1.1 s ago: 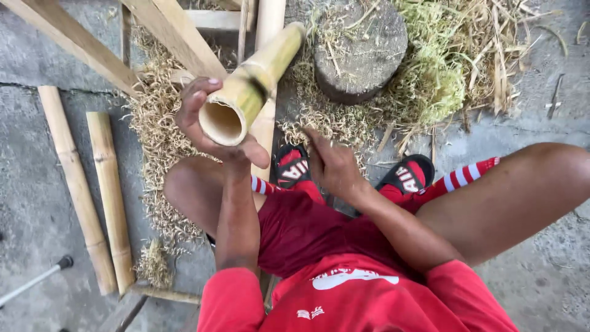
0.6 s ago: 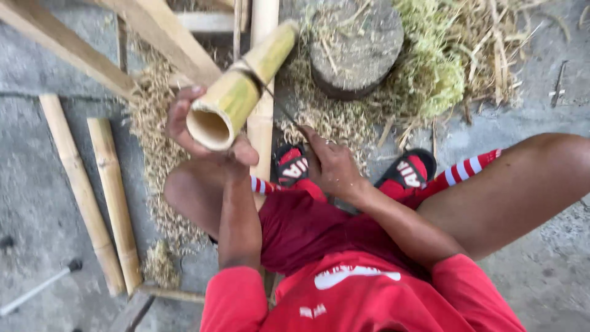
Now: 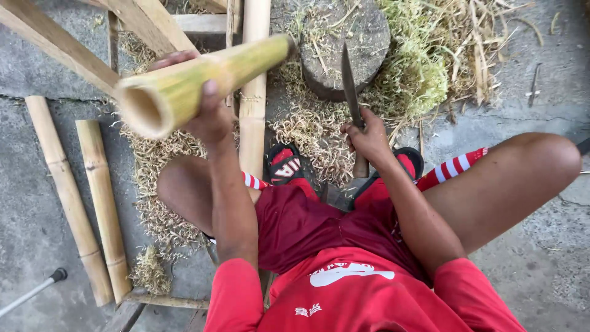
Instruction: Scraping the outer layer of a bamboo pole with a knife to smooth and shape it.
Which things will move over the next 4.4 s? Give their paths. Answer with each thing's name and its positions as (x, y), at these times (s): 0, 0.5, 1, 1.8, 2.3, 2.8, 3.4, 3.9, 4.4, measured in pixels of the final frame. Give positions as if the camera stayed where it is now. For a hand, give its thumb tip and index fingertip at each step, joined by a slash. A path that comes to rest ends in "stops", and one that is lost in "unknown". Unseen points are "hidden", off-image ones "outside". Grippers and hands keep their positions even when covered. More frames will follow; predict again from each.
yellow-green bamboo pole: (210, 77) (173, 92) (226, 107) (227, 116) (222, 114) (219, 110) stops
dark-bladed knife: (355, 111) (364, 117) (322, 134) (337, 120) (338, 114) (363, 101) (323, 120) (324, 119) (347, 106)
left hand: (209, 81)/(149, 64) (90, 137)/(53, 85) (205, 118)/(138, 94) (195, 137)/(132, 115) (189, 134)/(126, 115) (179, 134)/(119, 114) (186, 124)/(117, 105) (183, 118)/(140, 95) (181, 114)/(145, 93)
right hand: (350, 128)/(352, 109) (364, 128)/(355, 126) (340, 163)/(334, 146) (348, 140)/(342, 128) (349, 132)/(343, 123) (364, 117)/(366, 115) (336, 141)/(330, 128) (335, 140)/(331, 131) (350, 123)/(349, 116)

